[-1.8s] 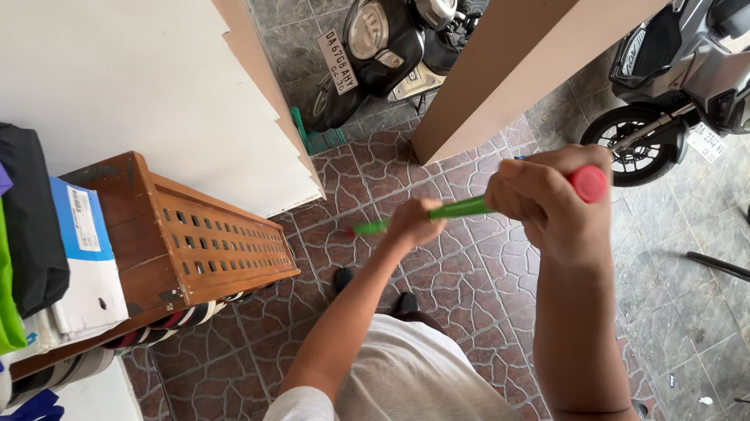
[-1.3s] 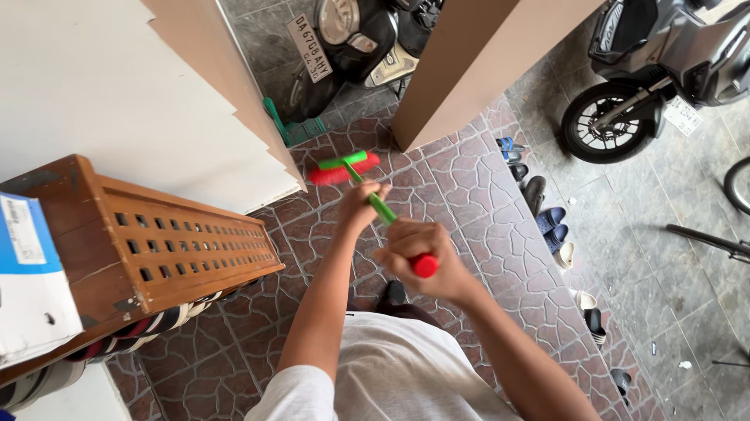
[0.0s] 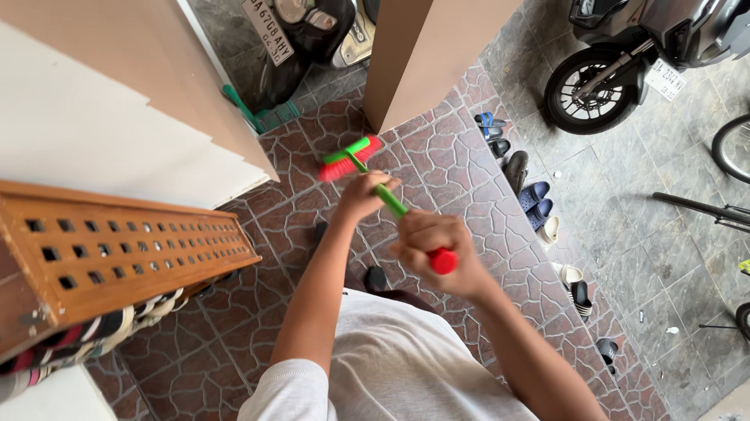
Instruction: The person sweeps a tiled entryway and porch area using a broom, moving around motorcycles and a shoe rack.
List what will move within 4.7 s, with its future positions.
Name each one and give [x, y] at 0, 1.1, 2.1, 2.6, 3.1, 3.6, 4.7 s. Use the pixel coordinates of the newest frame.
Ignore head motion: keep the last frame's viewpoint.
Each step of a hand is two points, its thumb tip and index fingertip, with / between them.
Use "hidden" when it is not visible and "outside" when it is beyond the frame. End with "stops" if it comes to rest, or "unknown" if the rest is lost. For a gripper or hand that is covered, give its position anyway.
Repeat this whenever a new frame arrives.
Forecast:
green broom with red bristles: [384, 194] [404, 119] [357, 72] [361, 141] [337, 157] [348, 197] [374, 134]
left hand: [400, 183]/[383, 200] [429, 139]/[415, 156] [374, 75]/[366, 88] [370, 145]/[367, 151] [337, 138]/[344, 156] [368, 176]/[361, 192] [385, 112]/[385, 128]
right hand: [401, 250]/[424, 267] [419, 7]/[412, 35] [381, 80]/[403, 98] outside/[457, 8] [351, 92]/[383, 120] [427, 27]/[468, 66] [488, 42]/[513, 67]

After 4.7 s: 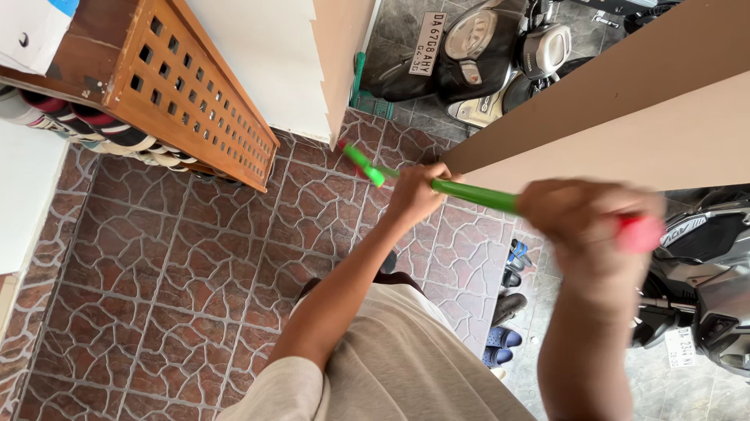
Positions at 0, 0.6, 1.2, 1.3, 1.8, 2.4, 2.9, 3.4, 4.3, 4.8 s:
green broom with red bristles: [441, 186] [419, 174] [423, 161] [437, 174] [302, 246] [321, 256] [350, 229] [364, 267] [358, 272] [396, 333]
left hand: [458, 177]/[447, 188] [428, 159]/[417, 173] [438, 150]/[429, 156] [451, 171]/[449, 173] [322, 235]/[319, 240] [356, 238]/[347, 247] [376, 212]/[374, 216] [395, 245]/[381, 259] [392, 246]/[390, 241] [416, 319]/[413, 314]
right hand: [590, 203]/[590, 235] [475, 186]/[472, 197] [458, 233]/[470, 245] [539, 238]/[551, 256] [401, 219]/[419, 242] [366, 286]/[355, 302] [417, 250]/[398, 286] [536, 334]/[534, 342] [339, 340]/[338, 349] outside

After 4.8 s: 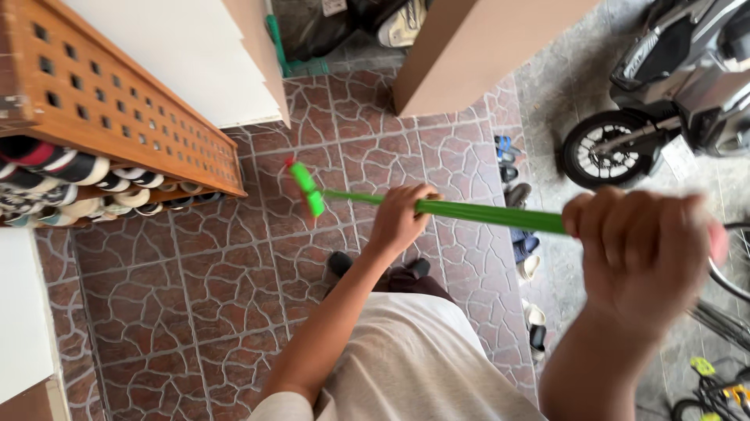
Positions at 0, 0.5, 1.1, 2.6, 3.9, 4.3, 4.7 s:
green broom with red bristles: [427, 207] [438, 234] [579, 234] [505, 84] [510, 138] [562, 141] [652, 145]
left hand: [439, 203]/[434, 201] [431, 222]/[430, 225] [566, 230]/[559, 226] [499, 104]/[483, 115] [492, 163]/[488, 155] [536, 158]/[534, 158] [630, 161]/[628, 163]
right hand: [672, 203]/[633, 262] [548, 205]/[556, 235] [603, 281]/[623, 300] outside/[727, 106] [700, 110]/[675, 151] [725, 97]/[719, 139] [707, 131]/[704, 156]

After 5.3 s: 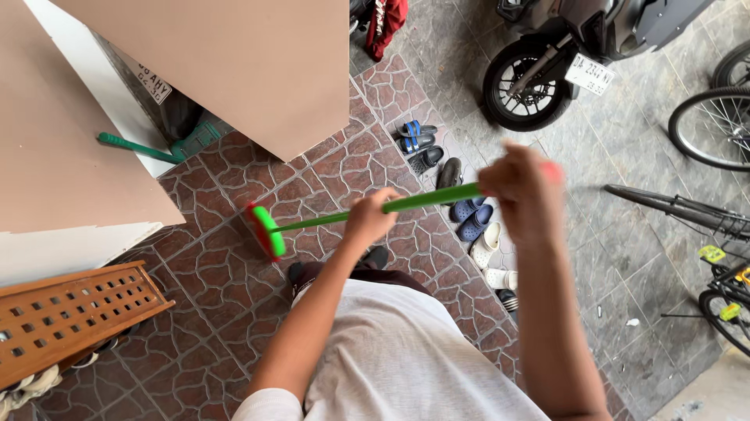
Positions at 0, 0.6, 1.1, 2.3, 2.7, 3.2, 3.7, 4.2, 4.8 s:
green broom with red bristles: [394, 206] [424, 170] [379, 251] [293, 334] [239, 358] [227, 344] [277, 334] [289, 345] [384, 340]
left hand: [399, 205]/[400, 208] [439, 155]/[444, 153] [422, 234]/[411, 237] [345, 286]/[346, 281] [285, 315]/[284, 307] [256, 307]/[260, 303] [327, 287]/[331, 285] [324, 307]/[325, 301] [398, 291]/[400, 291]
right hand: [512, 147]/[505, 171] [449, 178]/[447, 210] [551, 296]/[556, 332] outside [258, 363]/[289, 400] [236, 343]/[233, 347] outside [404, 360]/[392, 387] [444, 393]/[448, 420]

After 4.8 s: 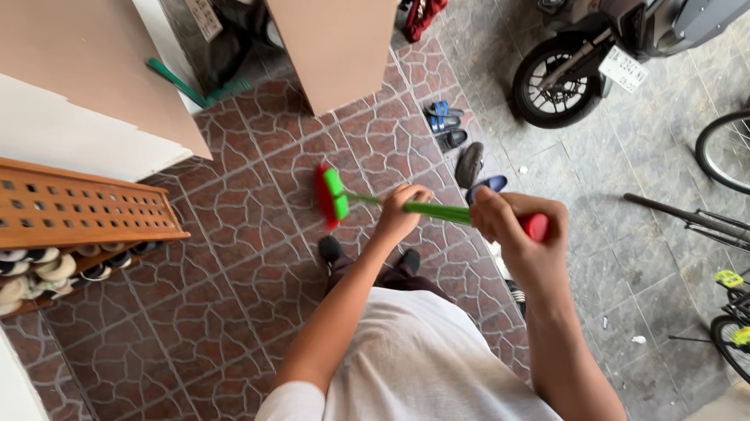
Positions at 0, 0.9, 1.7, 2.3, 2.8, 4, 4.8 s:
green broom with red bristles: [414, 208] [445, 233] [532, 221] [479, 225] [449, 221] [436, 250] [570, 217]
left hand: [424, 194]/[426, 197] [439, 224]/[430, 232] [537, 207]/[532, 209] [471, 223]/[474, 217] [446, 205]/[447, 205] [492, 216]/[476, 231] [594, 207]/[572, 215]
right hand: [483, 191]/[481, 229] [614, 174]/[590, 216] [548, 268]/[567, 290] [637, 175]/[634, 194] [538, 201]/[545, 232] [566, 183]/[579, 216] [607, 230]/[604, 236]

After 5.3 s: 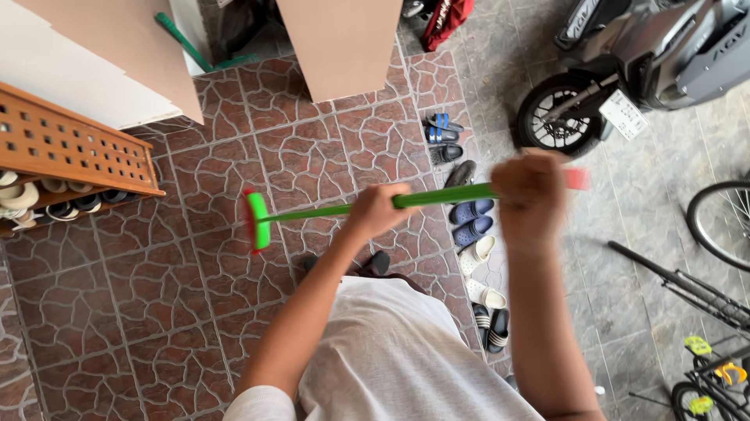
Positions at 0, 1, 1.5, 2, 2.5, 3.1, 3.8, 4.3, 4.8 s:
green broom with red bristles: [402, 201] [386, 131] [356, 120] [255, 120] [346, 86] [374, 84] [367, 88] [398, 87] [344, 138]
left hand: [418, 208]/[406, 206] [420, 137]/[407, 142] [401, 136]/[377, 149] [280, 120]/[270, 134] [385, 100]/[380, 113] [414, 110]/[389, 129] [399, 105]/[382, 121] [430, 110]/[403, 125] [357, 143]/[344, 162]
right hand: [548, 154]/[538, 189] [330, 154]/[340, 165] [437, 75]/[438, 134] [288, 101]/[286, 119] [310, 75]/[317, 87] [459, 58]/[465, 107] [394, 40]/[379, 75] [439, 69]/[420, 94] [426, 103]/[420, 125]

